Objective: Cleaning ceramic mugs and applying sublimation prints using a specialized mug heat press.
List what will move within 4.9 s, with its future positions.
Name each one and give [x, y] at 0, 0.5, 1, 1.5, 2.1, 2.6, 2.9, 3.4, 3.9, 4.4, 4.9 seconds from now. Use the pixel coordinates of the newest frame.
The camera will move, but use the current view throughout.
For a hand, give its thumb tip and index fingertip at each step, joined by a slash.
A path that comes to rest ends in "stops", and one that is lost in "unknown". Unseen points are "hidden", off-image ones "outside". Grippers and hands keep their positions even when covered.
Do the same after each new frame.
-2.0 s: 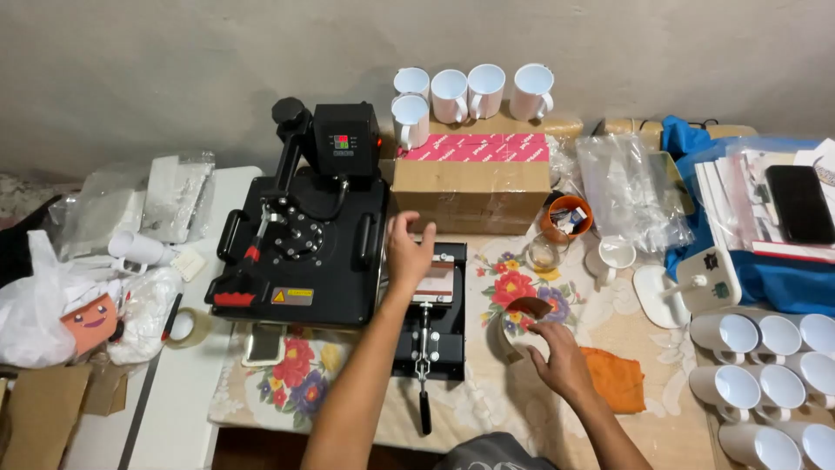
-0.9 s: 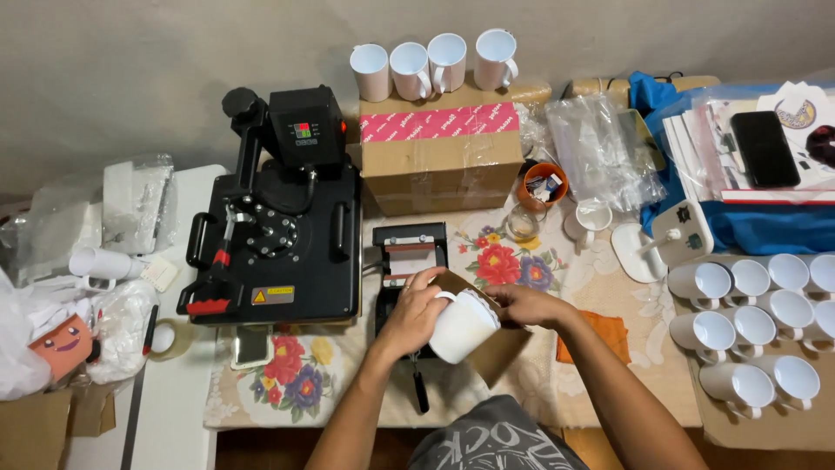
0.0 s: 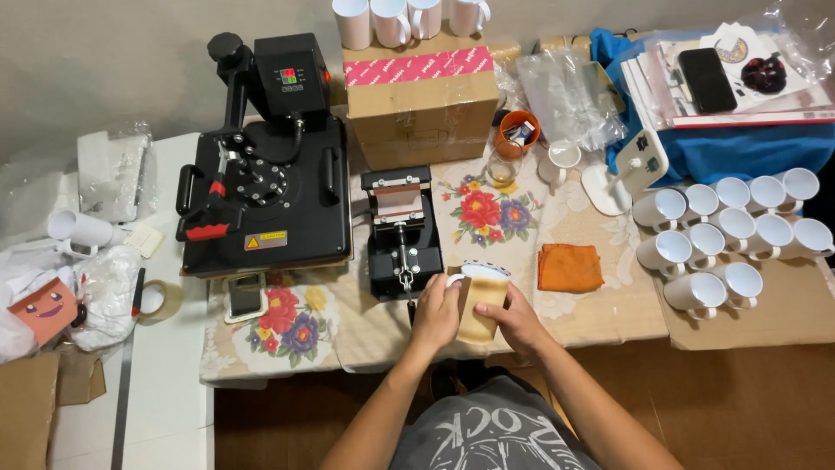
white ceramic mug: [480, 298] [525, 288] [582, 241] [602, 216] [524, 224] [381, 218] [351, 196] [376, 170] [448, 195] [443, 194] [440, 192]
brown protective wrap sheet: [481, 311] [522, 301] [570, 264] [583, 245] [531, 246] [401, 241] [373, 223] [397, 205] [462, 224] [455, 219] [447, 212]
left hand: [457, 284]/[455, 297] [494, 277]/[488, 284] [564, 248]/[544, 255] [580, 235]/[567, 227] [493, 242]/[472, 227] [392, 239]/[384, 221] [382, 224]/[370, 206] [366, 161]/[338, 150] [338, 115]/[300, 92] [337, 123]/[315, 107] [389, 301]/[382, 296]
right hand: [475, 306]/[478, 278] [516, 286]/[507, 269] [553, 254]/[546, 242] [569, 241]/[550, 229] [519, 233]/[510, 227] [414, 215]/[411, 207] [373, 238]/[387, 206] [403, 210]/[421, 203] [463, 230]/[482, 226] [461, 225]/[473, 218] [458, 213]/[457, 198]

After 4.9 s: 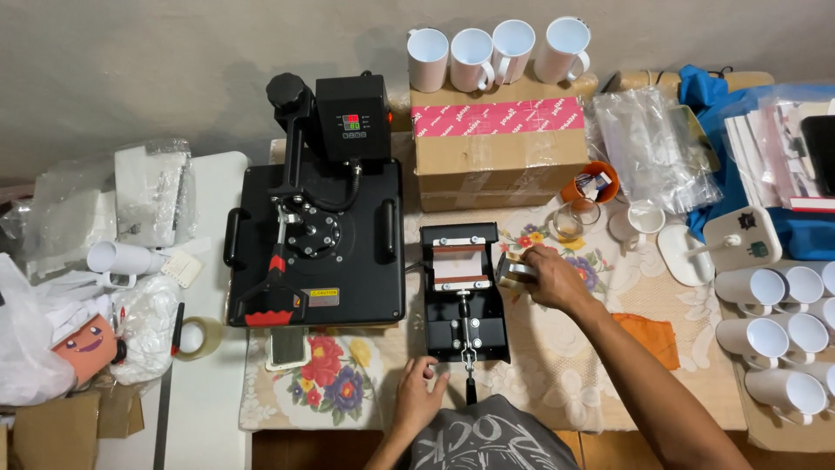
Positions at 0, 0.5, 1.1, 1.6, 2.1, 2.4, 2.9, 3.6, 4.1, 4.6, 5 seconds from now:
white ceramic mug: [515, 272] [505, 267] [500, 264] [499, 263] [497, 263] [498, 262] [485, 263] [452, 267] [455, 255] stops
brown protective wrap sheet: [513, 279] [504, 274] [498, 274] [497, 273] [496, 272] [496, 272] [481, 272] [447, 275] [460, 268] hidden hidden
folded orange cloth: [648, 339] [648, 339] [648, 339] [648, 339] [648, 339] [648, 339] [648, 339] [648, 339] [648, 339] [630, 338] [620, 331]
black mug press lever handle: [471, 390] [469, 394] [470, 395] [470, 395] [470, 395] [470, 395] [469, 396] [470, 400] [476, 385] [470, 266] [459, 275]
left hand: [446, 375]/[437, 365] [488, 393]/[477, 402] [484, 393]/[475, 402] [483, 395]/[473, 404] [483, 396]/[476, 402] [482, 394]/[476, 399] [483, 394]/[475, 401] [486, 402]/[474, 404] [484, 392]/[475, 384] [486, 252]/[475, 268] [478, 260]/[476, 282]
right hand: [526, 283]/[525, 266] [510, 274]/[512, 264] [516, 274]/[505, 261] [510, 274]/[508, 265] [504, 272]/[503, 263] [511, 273]/[504, 262] [489, 274]/[493, 262] [441, 281]/[437, 255] [517, 261]/[516, 252] [642, 345]/[659, 318] [610, 328]/[620, 317]

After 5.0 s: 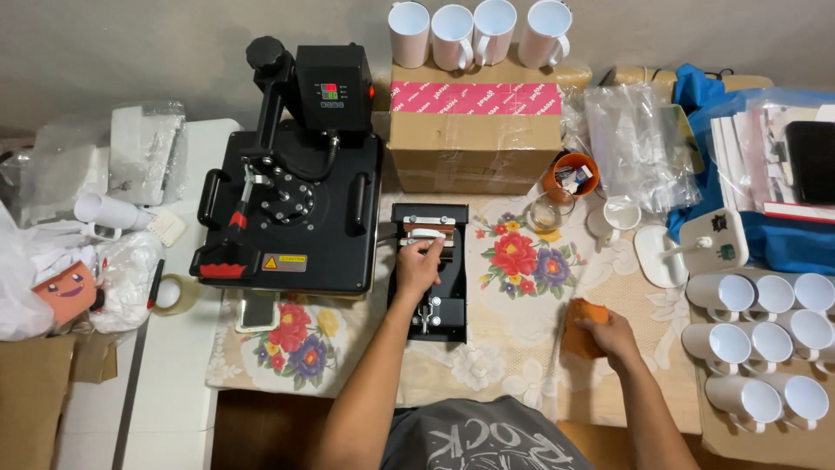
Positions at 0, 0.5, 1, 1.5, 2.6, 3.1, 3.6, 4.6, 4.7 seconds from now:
folded orange cloth: [584, 328] [434, 309] [450, 305] stops
left hand: [443, 241]/[439, 263] [441, 251]/[437, 273] [439, 255]/[434, 277] stops
right hand: [573, 323]/[586, 313] [424, 352]/[436, 286] [440, 323]/[441, 298] stops

